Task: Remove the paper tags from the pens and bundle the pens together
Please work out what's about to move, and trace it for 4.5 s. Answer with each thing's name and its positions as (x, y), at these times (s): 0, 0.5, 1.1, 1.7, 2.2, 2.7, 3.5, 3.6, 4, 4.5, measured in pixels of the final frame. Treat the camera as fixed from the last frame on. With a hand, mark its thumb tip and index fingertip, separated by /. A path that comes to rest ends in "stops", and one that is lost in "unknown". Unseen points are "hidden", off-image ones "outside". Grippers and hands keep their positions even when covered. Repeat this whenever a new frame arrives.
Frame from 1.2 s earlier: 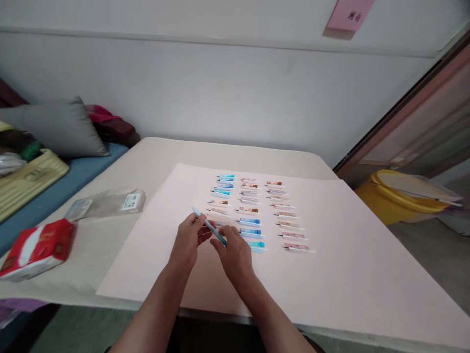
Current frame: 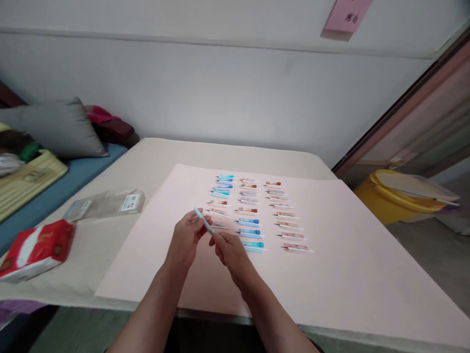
left hand: (205, 217)/(204, 211) (205, 216)/(203, 210) (207, 216)/(206, 213) (206, 218)/(203, 211) (207, 218)/(202, 209) (209, 219)/(205, 213) (211, 220)/(211, 216) (215, 222)/(216, 225) (207, 219)/(209, 224) (199, 215)/(200, 219)
right hand: (214, 234)/(212, 246) (214, 234)/(213, 246) (214, 235)/(214, 246) (214, 234)/(213, 246) (213, 233)/(212, 246) (214, 233)/(213, 245) (216, 230)/(215, 243) (217, 228)/(218, 244) (224, 225)/(210, 236) (216, 242)/(212, 240)

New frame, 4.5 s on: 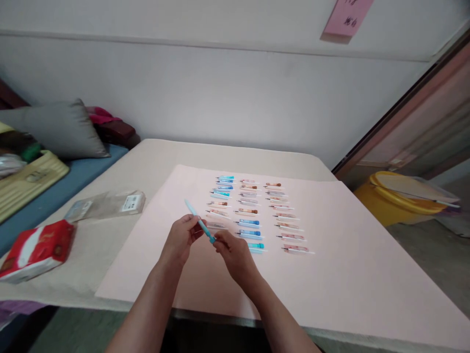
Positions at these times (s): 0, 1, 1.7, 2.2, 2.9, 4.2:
light blue pen: (201, 223) (203, 223) (208, 213) (151, 215) (154, 219) (147, 223)
left hand: (200, 215)/(201, 220) (204, 217)/(204, 224) (213, 227)/(211, 228) (145, 223)/(148, 224) (150, 222)/(145, 227) (148, 227)/(143, 231)
right hand: (217, 243)/(213, 241) (214, 248)/(205, 236) (217, 241)/(215, 239) (217, 244)/(215, 245) (219, 246)/(216, 248) (217, 248)/(216, 251)

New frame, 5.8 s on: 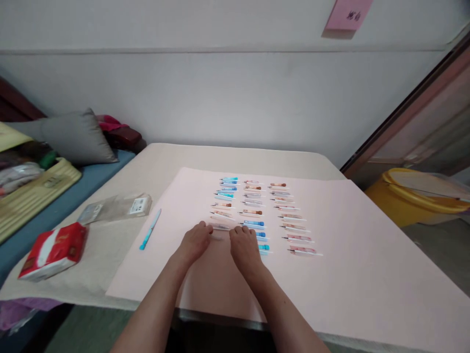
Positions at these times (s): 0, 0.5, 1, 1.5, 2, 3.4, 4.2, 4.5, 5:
white translucent pen: (222, 228) (218, 228) (211, 232) (221, 217) (218, 217) (211, 222) (200, 220) (187, 217) (177, 219)
left hand: (204, 237)/(211, 234) (204, 231)/(207, 233) (198, 216)/(196, 214) (190, 212)/(191, 208) (195, 214)/(197, 211) (213, 219)/(214, 218) (194, 217)/(194, 216) (186, 216)/(185, 215) (181, 218)/(179, 218)
right hand: (235, 236)/(231, 236) (238, 233)/(233, 233) (233, 236)/(227, 236) (241, 225)/(236, 225) (241, 225)/(236, 228) (233, 229)/(228, 231) (237, 223)/(233, 222) (231, 231)/(228, 231) (229, 234)/(223, 233)

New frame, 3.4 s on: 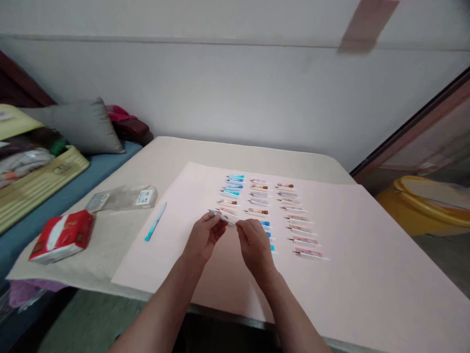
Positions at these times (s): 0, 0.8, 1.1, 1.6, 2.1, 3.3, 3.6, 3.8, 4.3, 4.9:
white translucent pen: (223, 218) (211, 215) (198, 211) (188, 213) (198, 216) (207, 217) (207, 216) (208, 216) (208, 216) (211, 218)
left hand: (220, 215)/(221, 214) (201, 212)/(200, 211) (193, 210)/(192, 209) (187, 213)/(185, 212) (188, 212)/(184, 212) (200, 211)/(199, 212) (202, 210)/(200, 211) (202, 209)/(201, 210) (203, 209)/(202, 210) (206, 209)/(207, 211)
right hand: (240, 226)/(235, 229) (244, 221)/(240, 219) (236, 229)/(233, 228) (234, 231)/(228, 230) (229, 228)/(224, 229) (228, 226)/(221, 228) (229, 224)/(223, 226) (229, 224)/(223, 228) (229, 225)/(223, 223) (227, 227)/(224, 232)

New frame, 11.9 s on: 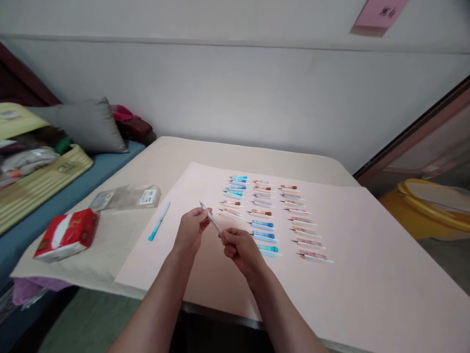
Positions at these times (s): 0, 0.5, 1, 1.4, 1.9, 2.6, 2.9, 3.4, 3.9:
white translucent pen: (212, 220) (215, 216) (211, 218) (192, 215) (166, 212) (165, 217) stops
left hand: (210, 209)/(210, 211) (217, 215)/(215, 218) (212, 214)/(209, 217) (188, 218)/(190, 219) (169, 212)/(166, 215) (190, 206)/(187, 211) (202, 211)/(200, 217) (209, 222)/(206, 221) (212, 225)/(212, 225)
right hand: (222, 232)/(224, 238) (224, 228)/(224, 234) (227, 226)/(223, 229) (227, 228)/(223, 230) (228, 228)/(225, 231) (229, 226)/(225, 229) (247, 218)/(243, 220) (231, 227)/(227, 216) (230, 227)/(227, 227)

